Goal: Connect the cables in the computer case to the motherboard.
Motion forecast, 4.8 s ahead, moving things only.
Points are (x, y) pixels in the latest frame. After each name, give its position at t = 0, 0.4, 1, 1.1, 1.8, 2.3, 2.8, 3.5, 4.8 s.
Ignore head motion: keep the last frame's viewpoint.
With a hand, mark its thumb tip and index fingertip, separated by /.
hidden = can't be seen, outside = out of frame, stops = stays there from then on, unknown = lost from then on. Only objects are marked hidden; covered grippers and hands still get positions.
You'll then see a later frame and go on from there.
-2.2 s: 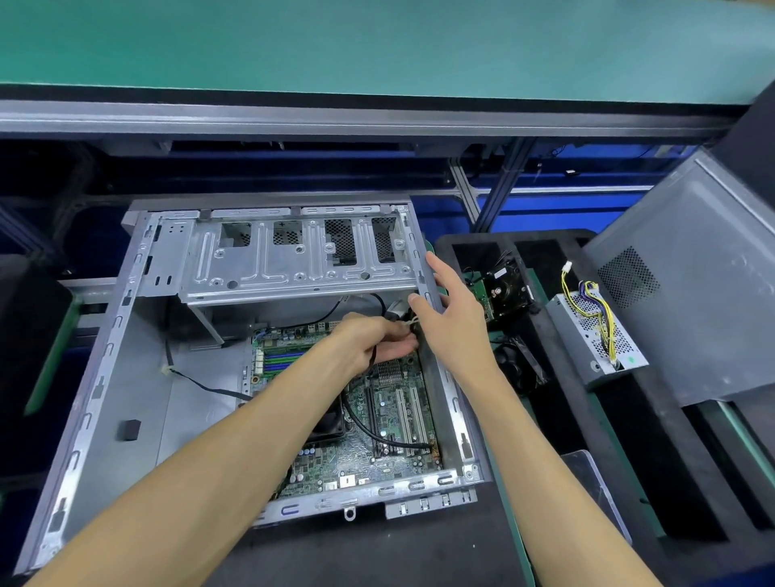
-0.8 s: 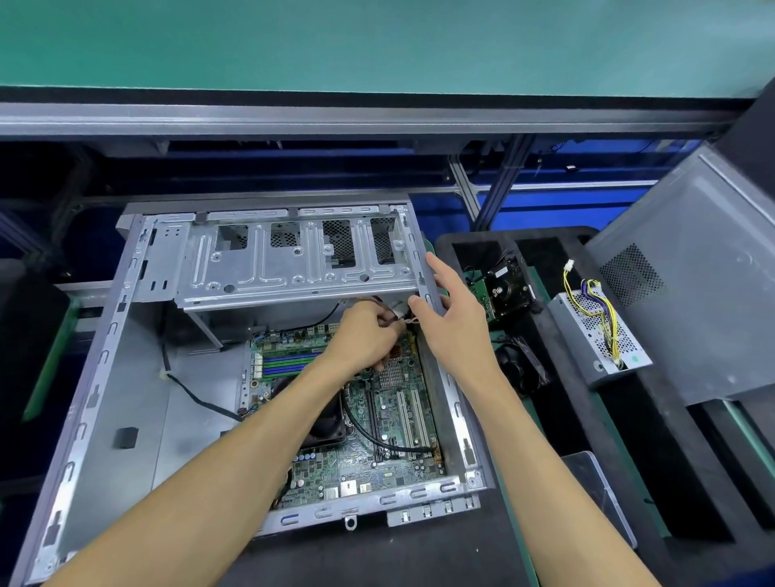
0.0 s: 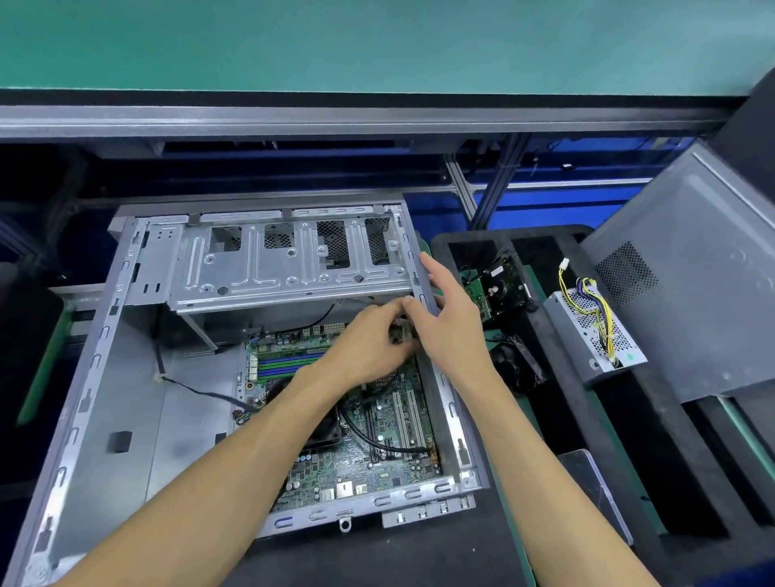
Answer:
left hand: (411, 341)/(416, 320) (393, 325)/(398, 319) (396, 324)/(397, 326) (395, 322)/(400, 330) (400, 324)/(397, 328) (393, 319)/(405, 339) (405, 327)/(411, 345) (391, 323)/(407, 321) (417, 335)/(402, 317)

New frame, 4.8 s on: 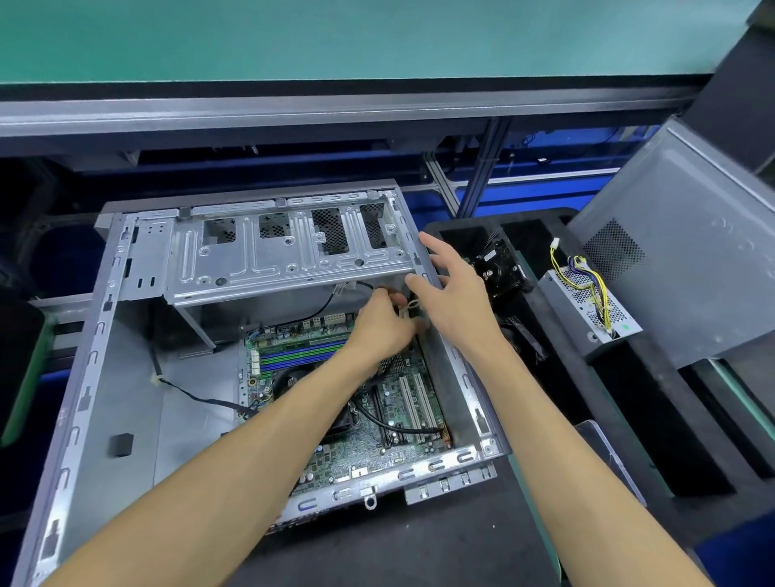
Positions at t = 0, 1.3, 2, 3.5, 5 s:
thick black cable: (362, 409) (363, 412) (350, 392) (427, 325) (431, 332)
thin black cable: (212, 401) (214, 391) (212, 391) (214, 381) (189, 381)
left hand: (420, 317)/(403, 301) (418, 320)/(409, 311) (379, 323)/(363, 327) (403, 307)/(404, 303) (368, 324)/(363, 318)

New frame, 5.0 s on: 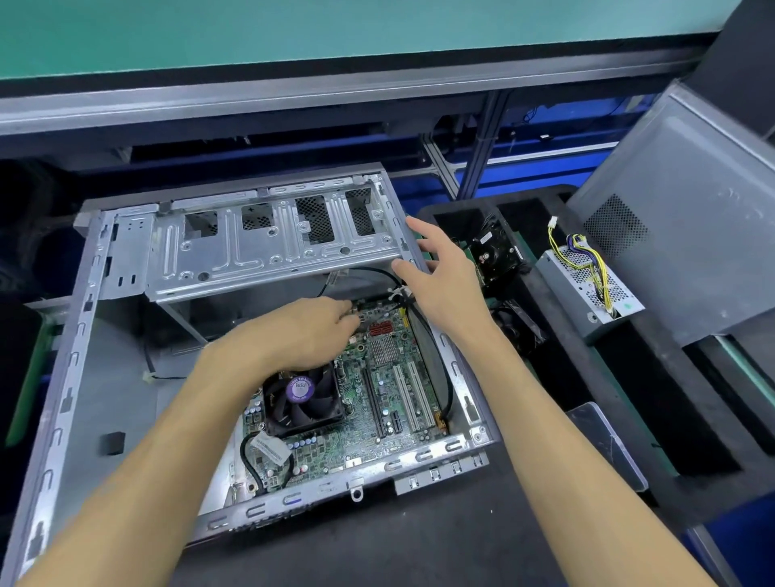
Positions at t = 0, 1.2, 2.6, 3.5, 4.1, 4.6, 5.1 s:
thin black cable: (179, 378) (201, 365) stops
left hand: (356, 313)/(353, 308) (374, 293)/(381, 297) (382, 285)/(376, 293) (388, 286)/(388, 305) (397, 297)/(390, 293) (395, 289)/(400, 306) (395, 298)/(398, 308)

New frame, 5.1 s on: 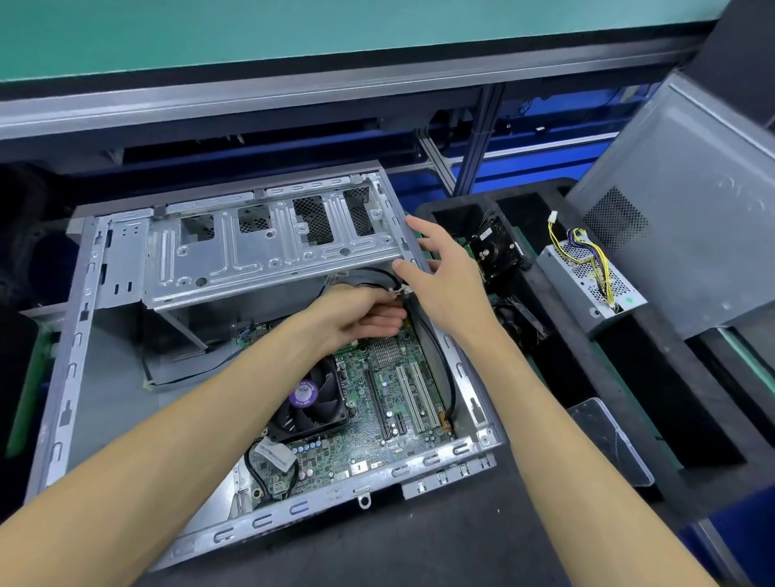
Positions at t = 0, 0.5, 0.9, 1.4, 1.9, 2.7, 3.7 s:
left hand: (396, 298)/(399, 308) (331, 351)/(327, 329) (298, 432)/(296, 362) (299, 423)/(290, 345) (287, 418)/(286, 340) outside (261, 399)/(278, 399)
right hand: (395, 260)/(406, 215) (383, 250)/(387, 224) (304, 429)/(292, 360) (297, 429)/(283, 351) (294, 370)/(280, 343) (301, 353)/(291, 350) (312, 428)/(310, 401)

